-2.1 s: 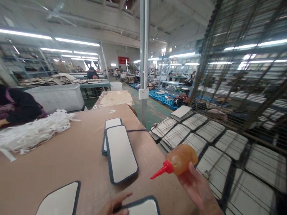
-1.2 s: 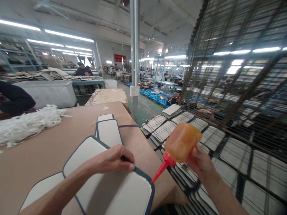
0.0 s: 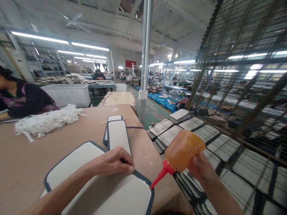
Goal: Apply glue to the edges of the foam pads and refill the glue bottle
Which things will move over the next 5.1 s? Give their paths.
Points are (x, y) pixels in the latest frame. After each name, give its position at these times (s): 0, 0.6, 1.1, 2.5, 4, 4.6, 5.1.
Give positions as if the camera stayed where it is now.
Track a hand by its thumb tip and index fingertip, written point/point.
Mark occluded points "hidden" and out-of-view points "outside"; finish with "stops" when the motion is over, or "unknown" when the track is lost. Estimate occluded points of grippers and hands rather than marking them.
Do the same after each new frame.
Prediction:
amber glue bottle with red nozzle: (183, 152) (184, 153) (184, 158) (187, 159) (169, 153) (168, 158) (166, 163)
white foam pad with dark border: (101, 186) (97, 192) (104, 195) (111, 177) (116, 178) stops
left hand: (135, 171)/(125, 177) (127, 161)/(121, 168) (127, 156)/(122, 163) (123, 144)/(121, 149) (121, 143)/(119, 148) (121, 140)/(120, 144) (121, 138)/(121, 141)
right hand: (193, 157)/(188, 144) (190, 161)/(190, 144) (189, 167)/(187, 146) (192, 166)/(193, 151) (171, 159)/(179, 143) (170, 165)/(176, 148) (169, 170)/(173, 152)

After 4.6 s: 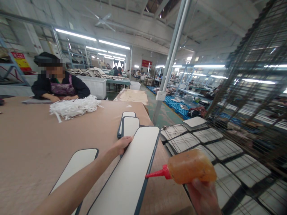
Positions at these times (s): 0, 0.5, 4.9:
white foam pad with dark border: (129, 173) (130, 172) (130, 158)
left hand: (137, 137)/(136, 141) (138, 135)/(137, 138) (131, 143)/(134, 138)
right hand: (193, 176)/(199, 158) (196, 182)/(198, 163) unknown

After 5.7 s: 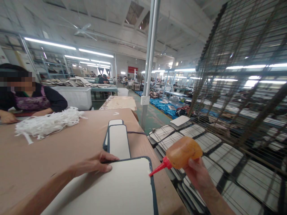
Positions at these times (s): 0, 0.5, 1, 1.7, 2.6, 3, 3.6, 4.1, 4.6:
amber glue bottle with red nozzle: (182, 153) (184, 159) (183, 160) hidden (189, 165) (183, 164) (175, 165) (172, 168) (170, 173)
white foam pad with dark border: (110, 191) (107, 192) (105, 193) (104, 189) (114, 179) (116, 176) (120, 173) (121, 173) (121, 170)
left hand: (114, 169)/(124, 164) (112, 168)/(120, 162) (110, 169)/(121, 162) (111, 165)/(122, 160) (114, 160)/(121, 155) (117, 158)/(122, 155) (120, 153)/(124, 151) (122, 150)/(124, 149) (123, 146)/(124, 146)
right hand: (188, 158)/(186, 143) (190, 164)/(186, 150) (191, 166)/(188, 149) unknown

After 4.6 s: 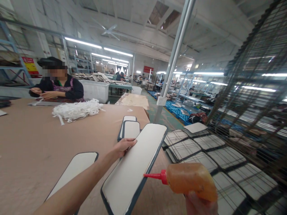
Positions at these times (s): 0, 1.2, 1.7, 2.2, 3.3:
amber glue bottle with red nozzle: (189, 180) (185, 187) (186, 164) (187, 144) (213, 166)
white foam pad with dark border: (137, 164) (137, 154) (136, 151) (141, 157) (168, 163)
left hand: (141, 141)/(140, 142) (136, 133)/(137, 135) (133, 132)/(134, 133) (141, 135)/(140, 135) (167, 153)/(169, 146)
right hand: (190, 188)/(200, 169) (185, 196)/(195, 175) unknown

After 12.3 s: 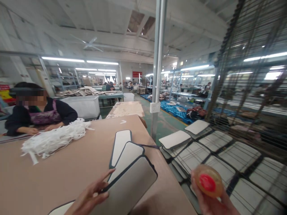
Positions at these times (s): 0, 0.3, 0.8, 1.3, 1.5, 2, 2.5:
amber glue bottle with red nozzle: hidden (214, 182) (224, 191) (223, 188) (224, 189) (225, 188) (232, 176)
white foam pad with dark border: (126, 188) outside outside outside outside outside outside
white foam pad with dark border: hidden outside outside outside outside (142, 204) (142, 204)
white foam pad with dark border: (127, 158) (128, 170) stops
left hand: (107, 190)/(112, 177) (125, 211)/(132, 207) (139, 206)/(144, 198) (139, 211)/(145, 207) (137, 213)/(146, 211) outside/(146, 201) (170, 207)/(162, 214)

